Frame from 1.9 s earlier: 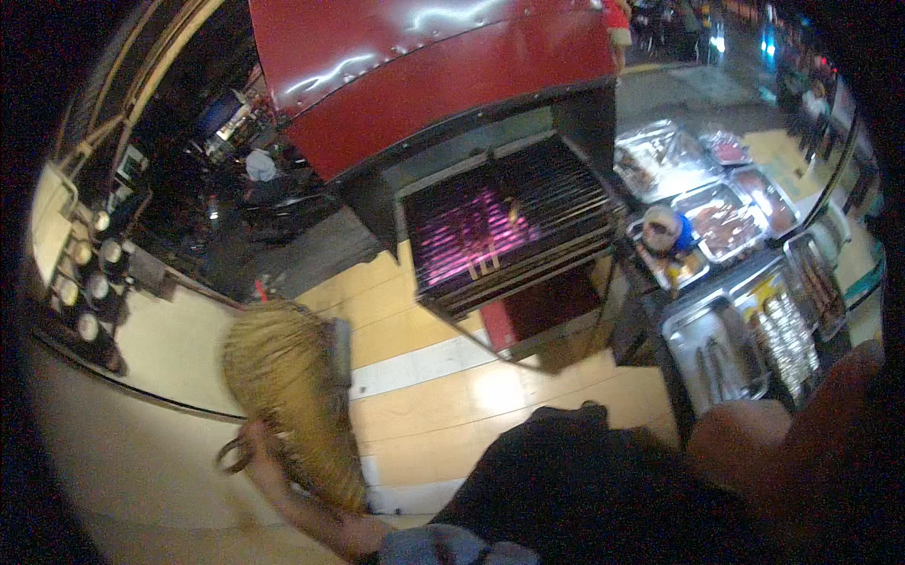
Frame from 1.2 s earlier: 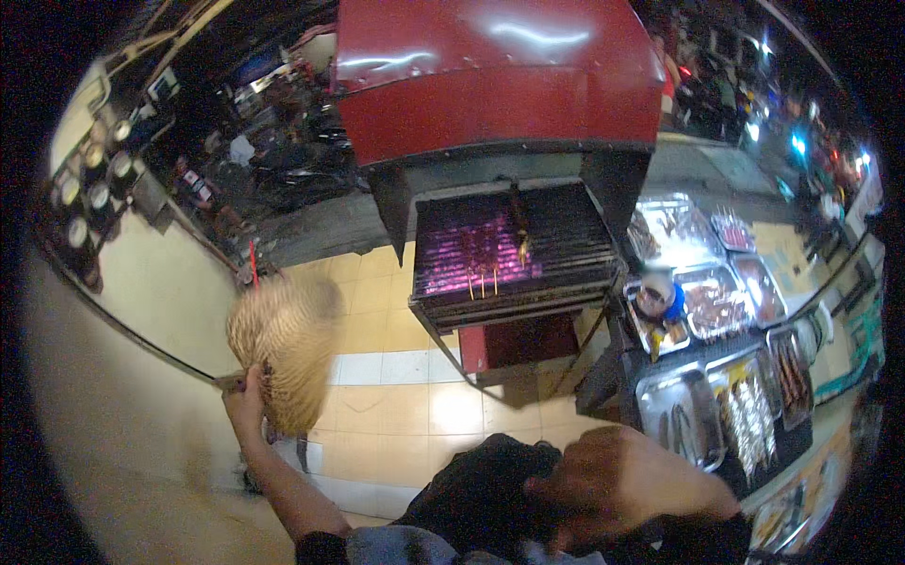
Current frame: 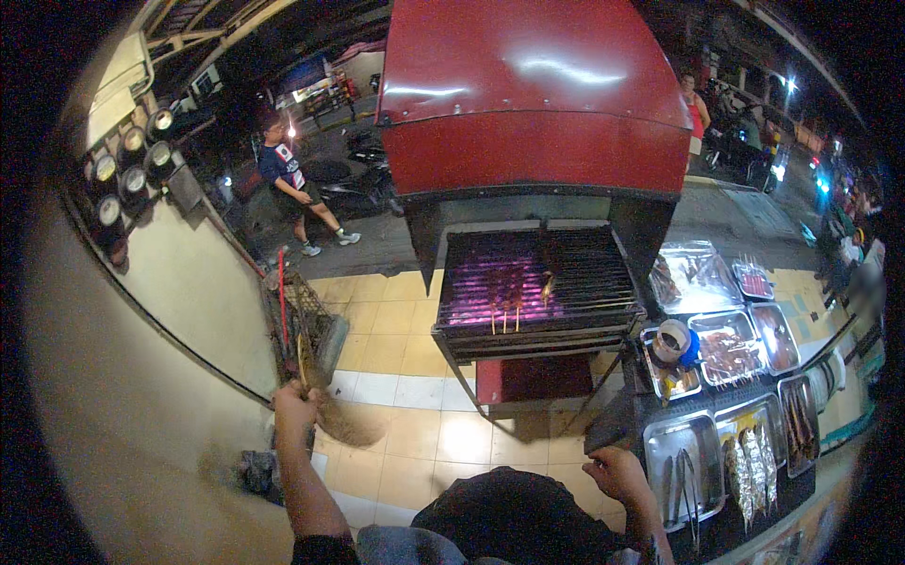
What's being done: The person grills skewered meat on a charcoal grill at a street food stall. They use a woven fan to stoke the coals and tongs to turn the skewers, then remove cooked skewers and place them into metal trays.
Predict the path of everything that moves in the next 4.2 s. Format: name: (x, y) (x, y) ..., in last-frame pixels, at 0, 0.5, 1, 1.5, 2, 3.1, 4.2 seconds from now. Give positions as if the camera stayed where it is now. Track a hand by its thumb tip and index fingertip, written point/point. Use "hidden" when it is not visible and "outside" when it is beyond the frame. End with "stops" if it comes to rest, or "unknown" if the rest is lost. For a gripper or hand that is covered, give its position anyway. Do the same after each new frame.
woven hand fan: (322, 388) (323, 349) (483, 451) (773, 347) (774, 349) (645, 326) (498, 453)
left hand: (266, 365)/(255, 361) (295, 382)/(284, 372) (480, 466)/(484, 450) (409, 446)/(411, 433) (384, 443)/(394, 438) (405, 448)/(413, 445) (451, 402)/(447, 379)
right hand: (584, 468)/(594, 460) (573, 465)/(580, 455) (509, 458)/(502, 417) (746, 369)/(750, 365) (714, 375)/(714, 366) (637, 388)/(638, 377) (534, 439)/(519, 429)

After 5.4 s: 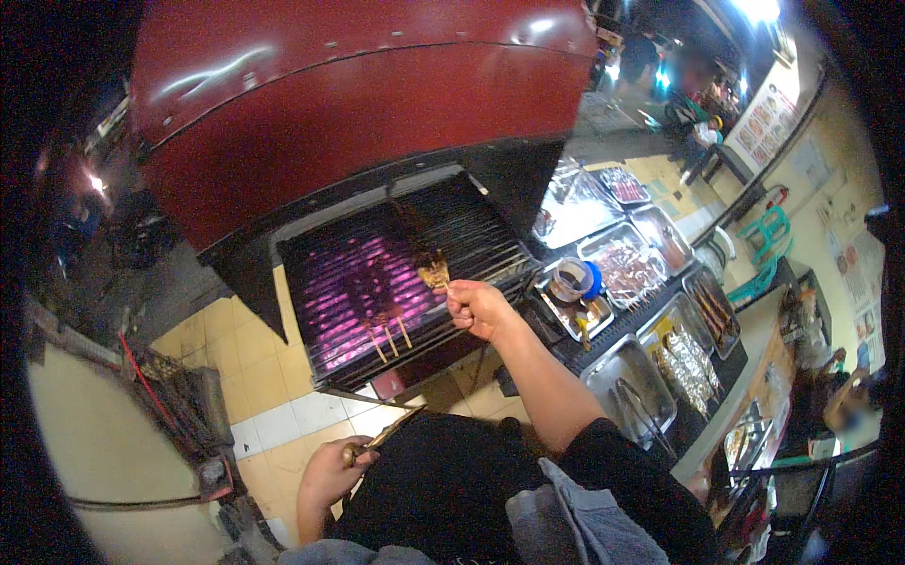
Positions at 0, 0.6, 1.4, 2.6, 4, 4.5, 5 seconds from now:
woven hand fan: (385, 435) (508, 401) (590, 399) (768, 329) (458, 495) (502, 500) (510, 516)
large brown meat skewer: (424, 251) (681, 358) (752, 413) stops
left hand: (374, 457)/(368, 446) (478, 412)/(472, 403) (576, 406)/(567, 400) (411, 506)/(399, 482) (366, 535)/(354, 515) (381, 538)/(374, 516) (417, 531)/(407, 513)
right hand: (449, 295)/(444, 293) (670, 402)/(663, 400) (729, 440)/(726, 441) (735, 346)/(735, 334) (519, 463)/(506, 454) (545, 455)/(532, 447) (560, 483)/(545, 477)

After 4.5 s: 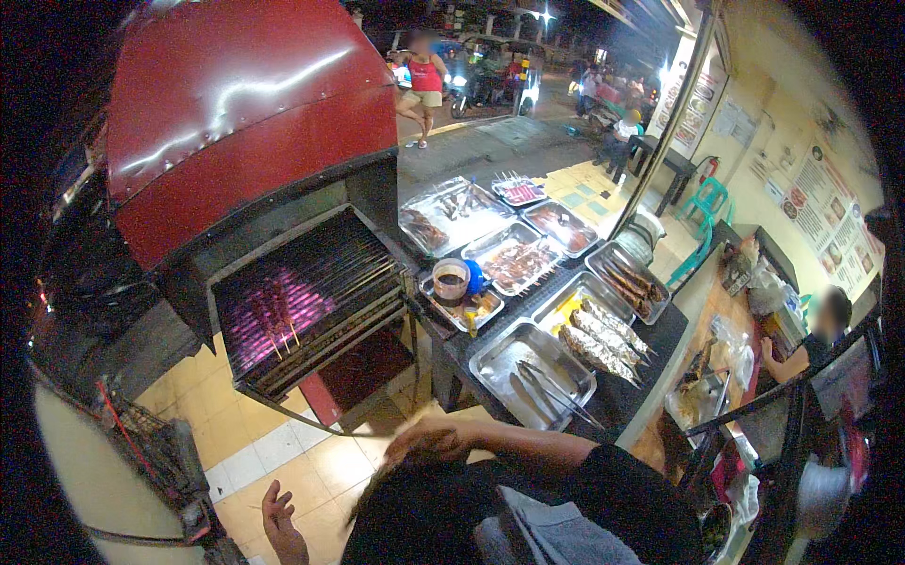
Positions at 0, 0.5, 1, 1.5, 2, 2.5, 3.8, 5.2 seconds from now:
woven hand fan: (385, 473) (389, 485) (385, 449) (379, 446) (388, 455) (397, 453) (487, 235) (428, 347)
left hand: (276, 502)/(275, 487) (306, 498)/(301, 484) (306, 503)/(297, 489) (305, 502)/(295, 490) (318, 487)/(307, 475) (294, 477)/(291, 462) (286, 503)/(288, 488) (292, 516)/(285, 500)
right hand: (418, 426)/(407, 421) (431, 449)/(420, 447) (425, 423)/(414, 425) (421, 407)/(408, 404) (432, 402)/(421, 402) (433, 418)/(416, 419) (502, 284)/(504, 276) (488, 354)/(481, 341)

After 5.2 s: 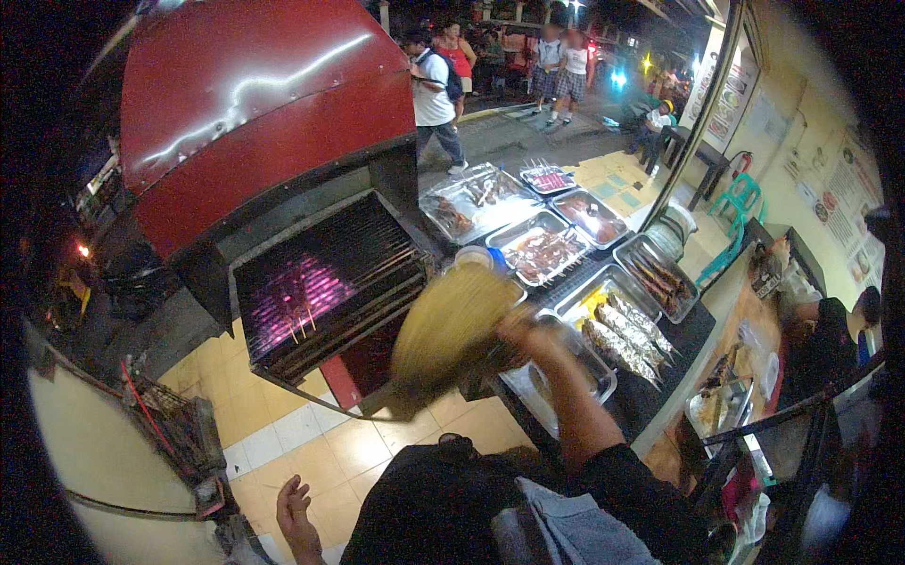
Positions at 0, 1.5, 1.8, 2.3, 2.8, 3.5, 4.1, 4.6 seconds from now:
woven hand fan: (445, 336) (401, 307) (495, 249) (435, 288) (414, 343) (556, 228) (462, 227) (542, 215)
left hand: (297, 498)/(292, 482) (290, 484)/(292, 470) (299, 498)/(299, 486) (296, 487)/(296, 475) (300, 482)/(302, 471) (291, 472)/(288, 461) (285, 452)/(291, 438) (297, 440)/(298, 427)
right hand: (506, 346)/(499, 332) (468, 338)/(461, 334) (527, 280)/(526, 269) (490, 302)/(491, 297) (469, 326)/(468, 325) (503, 277)/(497, 271) (485, 304)/(471, 294) (498, 271)/(496, 258)

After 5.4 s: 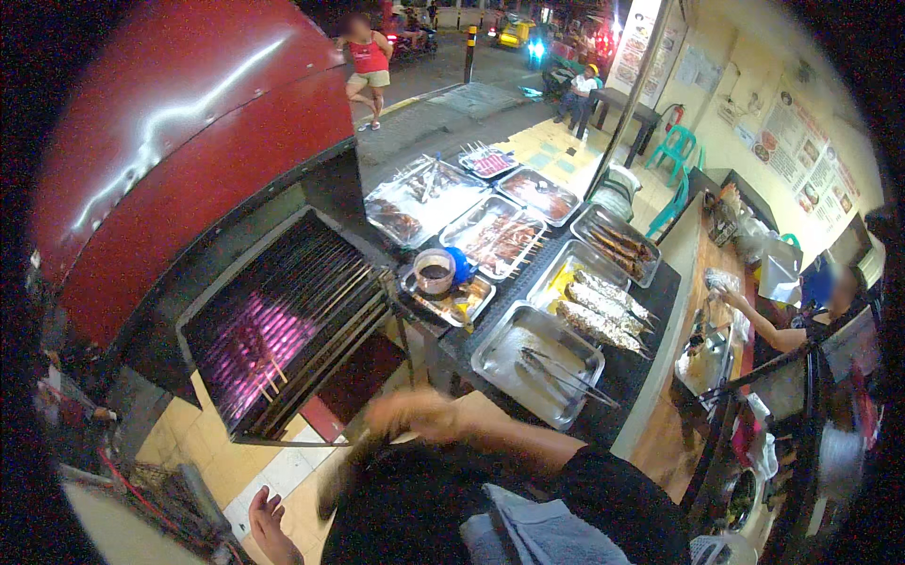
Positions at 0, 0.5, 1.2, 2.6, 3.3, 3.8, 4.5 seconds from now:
woven hand fan: (351, 466) (324, 509) (475, 235) (381, 457) (485, 228) (494, 236) (559, 222)
left hand: (259, 509)/(263, 493) (244, 508)/(250, 495) (273, 527)/(271, 515) (282, 528)/(275, 513) (280, 527)/(275, 513) (263, 525)/(267, 512) (276, 520)/(278, 504)
right hand: (404, 422)/(388, 408) (377, 467)/(370, 457) (457, 299)/(460, 288) (414, 412)/(407, 402) (501, 283)/(502, 275) (489, 308)/(485, 303) (481, 300)/(480, 291)

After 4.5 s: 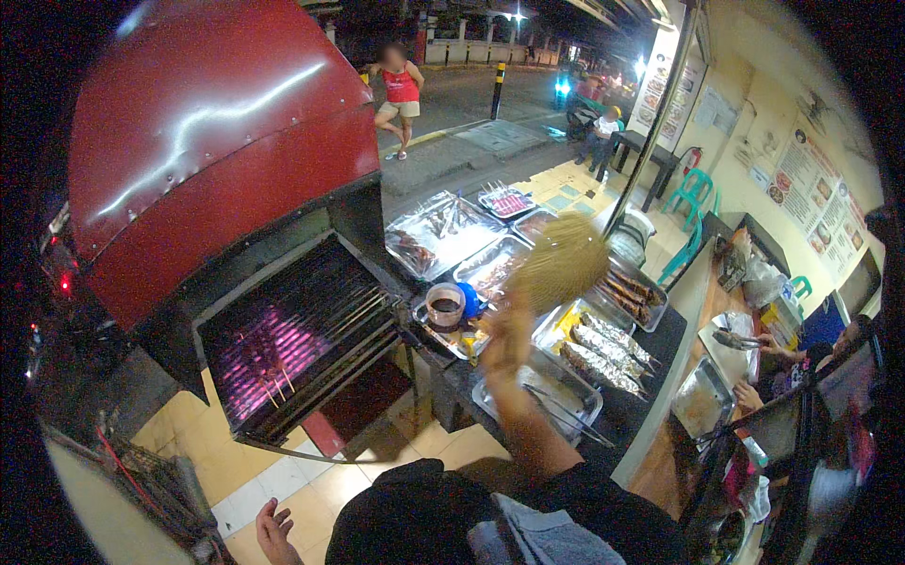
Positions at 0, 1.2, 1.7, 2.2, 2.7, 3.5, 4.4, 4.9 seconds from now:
woven hand fan: (561, 266) (349, 343) (420, 336) (514, 350) (236, 491) (175, 485) (124, 485) (149, 493)
left hand: (266, 516)/(270, 503) (230, 499)/(238, 487) (202, 498)/(208, 485) (177, 495)/(179, 474) (240, 511)/(229, 497) (140, 504)/(143, 504) (116, 524)/(115, 517) (141, 508)/(144, 504)
right hand: (483, 334)/(483, 326) (382, 429)/(375, 414) (379, 416)/(377, 406) (433, 393)/(434, 388) (247, 486)/(249, 477) (303, 377)/(311, 378) (294, 389)/(302, 391) (285, 395)/(292, 395)

